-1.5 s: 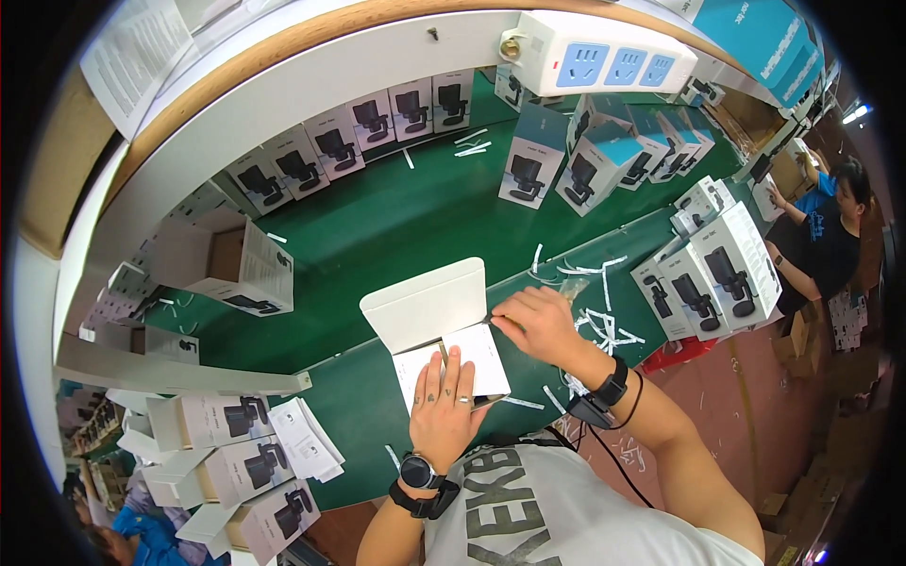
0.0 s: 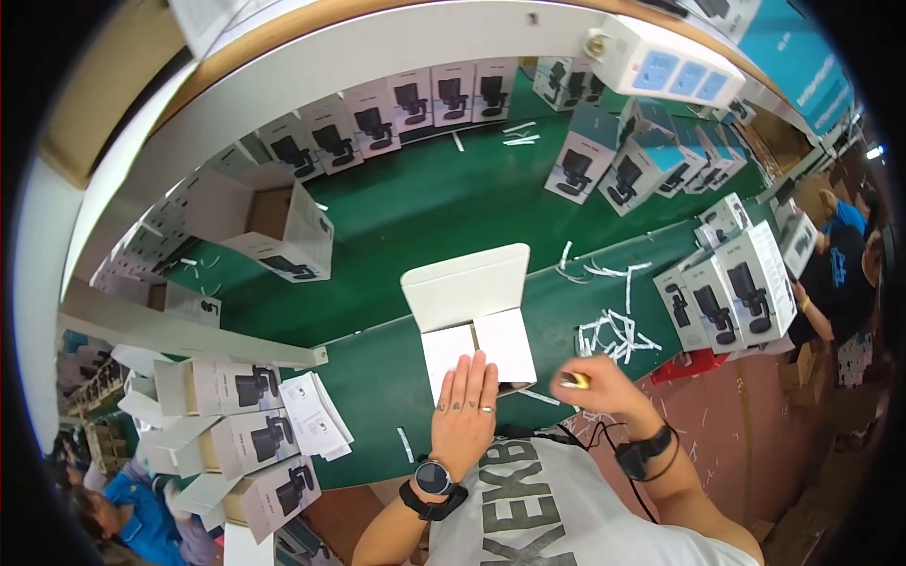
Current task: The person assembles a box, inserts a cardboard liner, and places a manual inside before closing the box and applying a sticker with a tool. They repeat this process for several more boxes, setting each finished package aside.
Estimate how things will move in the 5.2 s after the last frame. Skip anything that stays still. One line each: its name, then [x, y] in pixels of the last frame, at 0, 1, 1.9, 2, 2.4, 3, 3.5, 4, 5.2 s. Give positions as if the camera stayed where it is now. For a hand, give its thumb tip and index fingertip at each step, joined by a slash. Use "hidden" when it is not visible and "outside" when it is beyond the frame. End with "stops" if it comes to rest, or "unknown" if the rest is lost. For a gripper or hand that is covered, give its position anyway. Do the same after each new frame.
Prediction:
white product box with teal lid: [477, 351] [483, 344] [497, 362] [504, 359] [497, 354] [493, 359] [494, 363] [488, 361] [497, 347]
yellow utility knife: [575, 379] [466, 353] [572, 337] [581, 359] [564, 387] [560, 403] [555, 406] [544, 416] [543, 384]
left hand: [491, 407]/[494, 365] [501, 412]/[499, 378] [504, 418]/[492, 368] [496, 420]/[469, 368] [464, 416]/[460, 385] [455, 414]/[457, 392] [455, 424]/[460, 391] [514, 407]/[521, 356] [467, 406]/[458, 343]
right hand: [557, 398]/[558, 383] [455, 360]/[459, 349] [546, 334]/[533, 305] [549, 374]/[536, 340] [535, 385]/[534, 360] [532, 398]/[531, 379] [535, 402]/[532, 383] [530, 408]/[524, 388] [523, 383]/[516, 369]

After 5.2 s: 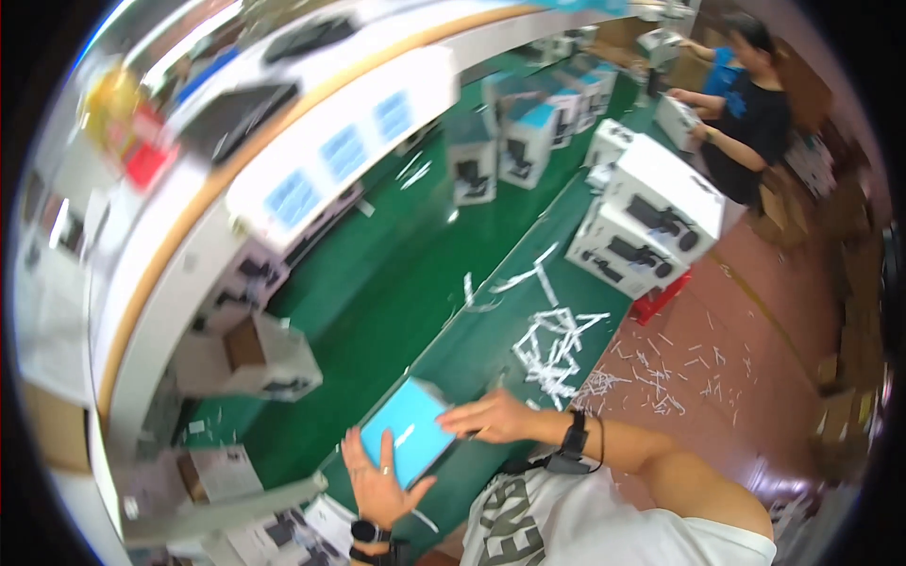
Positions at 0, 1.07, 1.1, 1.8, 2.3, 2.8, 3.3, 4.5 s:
white product box with teal lid: [411, 429] [430, 207] [433, 208] [411, 232] [391, 253] stops
white product box with teal lid: [265, 357] [265, 357] [265, 357] [283, 361] [301, 365] [403, 483] [412, 455] [387, 477]
yellow utility knife: [478, 430] [575, 414] [572, 416] [552, 421] [487, 353] [456, 435] hidden [517, 412]
left hand: [428, 476]/[387, 435] [406, 234]/[376, 218] [411, 233]/[381, 217] [393, 265]/[383, 246] [295, 421]/[300, 397] [420, 513]/[396, 495] [392, 484]/[368, 472] [352, 539]/[292, 521]
right hand: [462, 437]/[446, 432] [569, 389]/[558, 389] [563, 393]/[552, 393] [544, 400]/[537, 401] [470, 378]/[462, 358] [446, 457]/[433, 425] [466, 435]/[461, 406] [509, 421]/[501, 412]

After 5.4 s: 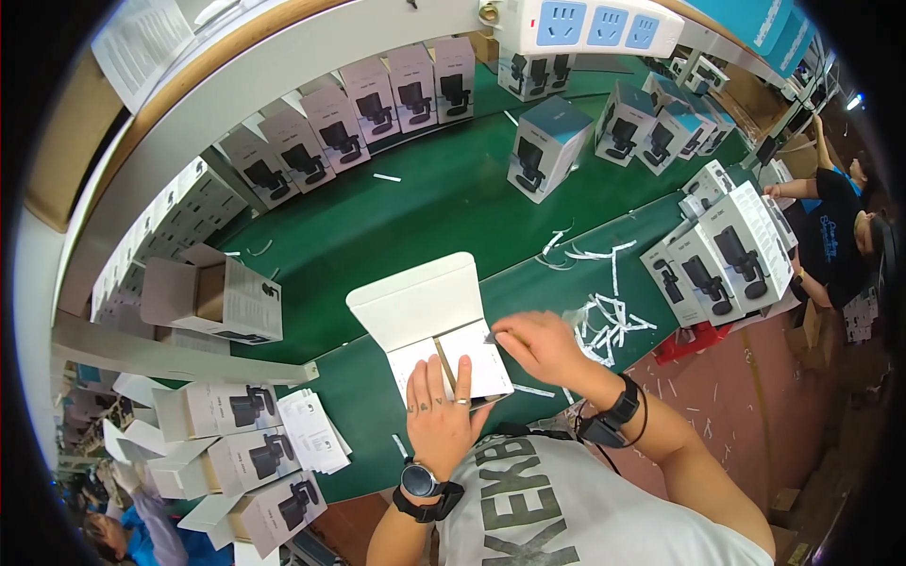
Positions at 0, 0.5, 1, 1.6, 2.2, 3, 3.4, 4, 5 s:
yellow utility knife: [500, 338] [496, 330] [509, 339] [550, 365] [427, 348] [535, 307] [512, 333] [533, 377] [531, 402]
left hand: [486, 403]/[466, 360] [490, 403]/[467, 358] [490, 404]/[467, 358] [493, 404]/[469, 362] [490, 407]/[474, 373] [492, 405]/[476, 372] [485, 404]/[470, 369] [455, 414]/[445, 399] [502, 403]/[493, 353]
right hand: [499, 343]/[503, 328] [491, 334]/[498, 328] [493, 358]/[501, 338] [547, 382]/[548, 369] [431, 354]/[429, 346] [511, 321]/[511, 296] [488, 300]/[469, 278] [513, 382]/[501, 357] [523, 398]/[506, 381]

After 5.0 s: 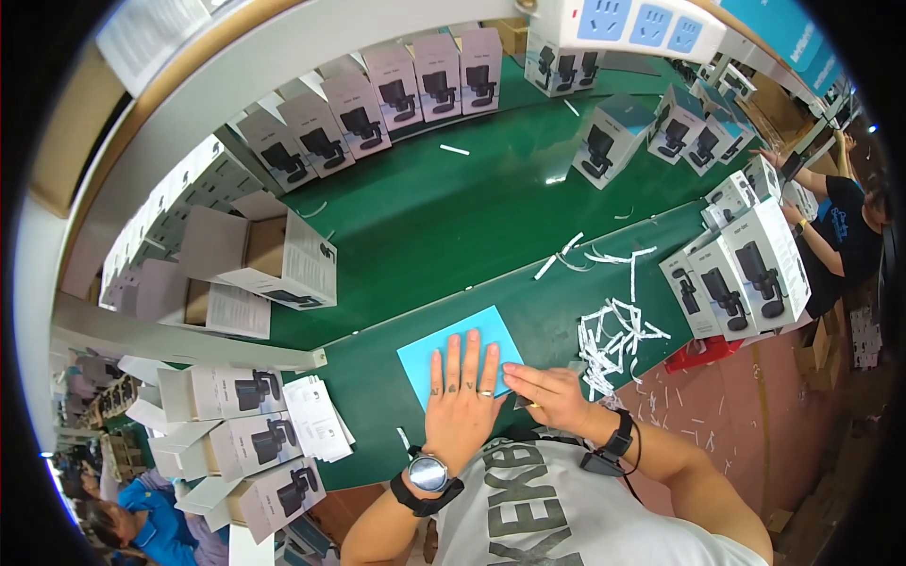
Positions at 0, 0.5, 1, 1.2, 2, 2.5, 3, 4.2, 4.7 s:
white product box with teal lid: [460, 361] [466, 356] [474, 360] [493, 318] [528, 192] stops
white product box with teal lid: [278, 256] [278, 256] [278, 256] [278, 256] [293, 240] [476, 355] stops
yellow utility knife: [529, 405] [539, 389] [552, 380] [559, 370] [578, 339] [566, 351] [551, 365] [582, 345] [542, 324]
left hand: [500, 402]/[494, 351] [494, 397]/[488, 342] [472, 406]/[472, 348] [491, 366]/[489, 304] [327, 243]/[319, 244] [499, 405]/[497, 391] [343, 413]/[323, 418] [451, 393]/[389, 360] [517, 390]/[492, 344]
right hand: [522, 399]/[506, 380] [521, 390]/[511, 374] [523, 384]/[517, 373] [551, 340]/[549, 331] [561, 337]/[556, 334] [541, 349]/[547, 322] [530, 351]/[539, 325] [552, 348]/[553, 326] [525, 332]/[533, 316]

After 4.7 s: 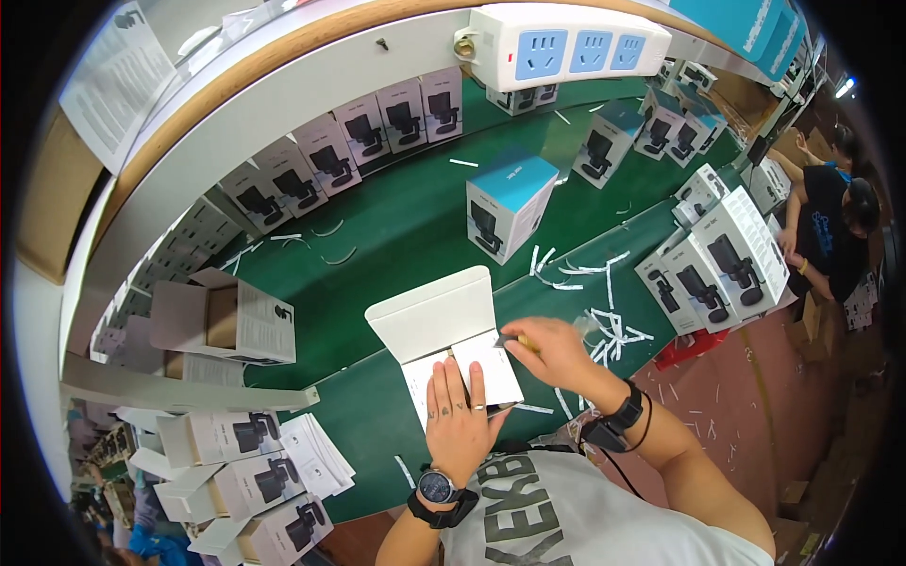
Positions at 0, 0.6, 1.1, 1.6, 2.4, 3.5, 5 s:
white product box with teal lid: [462, 376] [461, 377] [459, 377] [453, 375] [447, 369] [416, 392] [404, 394]
yellow utility knife: [521, 341] [517, 329] [533, 363] [492, 362] [416, 393] [499, 407] [470, 433]
left hand: [504, 410]/[473, 365] [506, 411]/[473, 365] [505, 409]/[472, 366] [497, 417]/[476, 379] [488, 441]/[475, 402] [406, 440]/[386, 416] [420, 437]/[400, 383]
right hand: [506, 351]/[511, 335] [503, 334]/[510, 327] [522, 379]/[522, 368] [488, 369]/[486, 355] [409, 400]/[409, 388] [474, 415]/[458, 388] [452, 425]/[439, 417]

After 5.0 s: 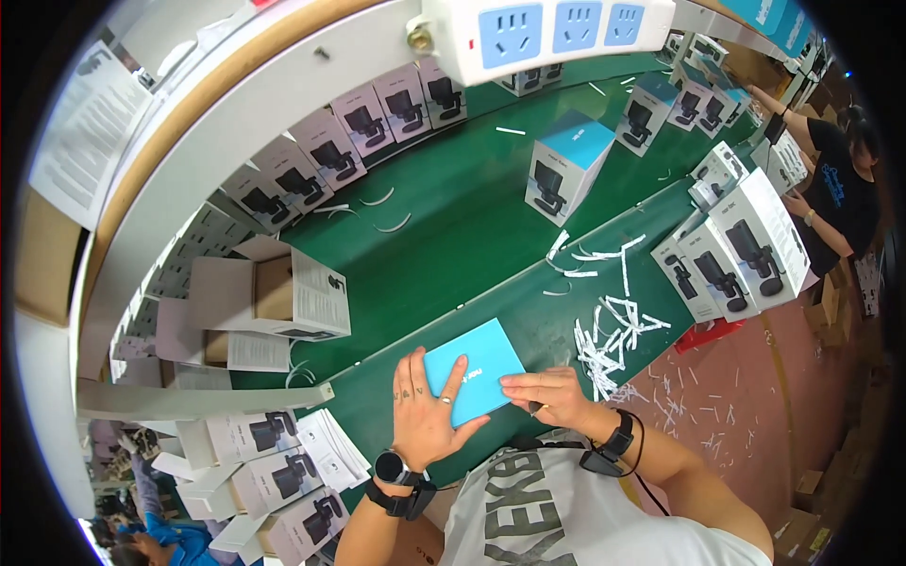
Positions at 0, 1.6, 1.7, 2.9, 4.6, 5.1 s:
white product box with teal lid: [474, 371] [508, 169] [508, 169] [508, 169] [508, 169] hidden
white product box with teal lid: [290, 294] [282, 275] [282, 283] [475, 342] [479, 369] [479, 369]
yellow utility knife: [539, 408] [599, 372] [598, 370] hidden [593, 384] [561, 428]
left hand: [486, 418]/[466, 360] [354, 235]/[346, 225] [348, 247]/[338, 238] [357, 432]/[338, 432] unknown
right hand: [518, 402]/[507, 393] [589, 356]/[581, 346] [586, 352]/[579, 343] [528, 336]/[530, 306] [570, 383]/[564, 376] [563, 445]/[553, 438]

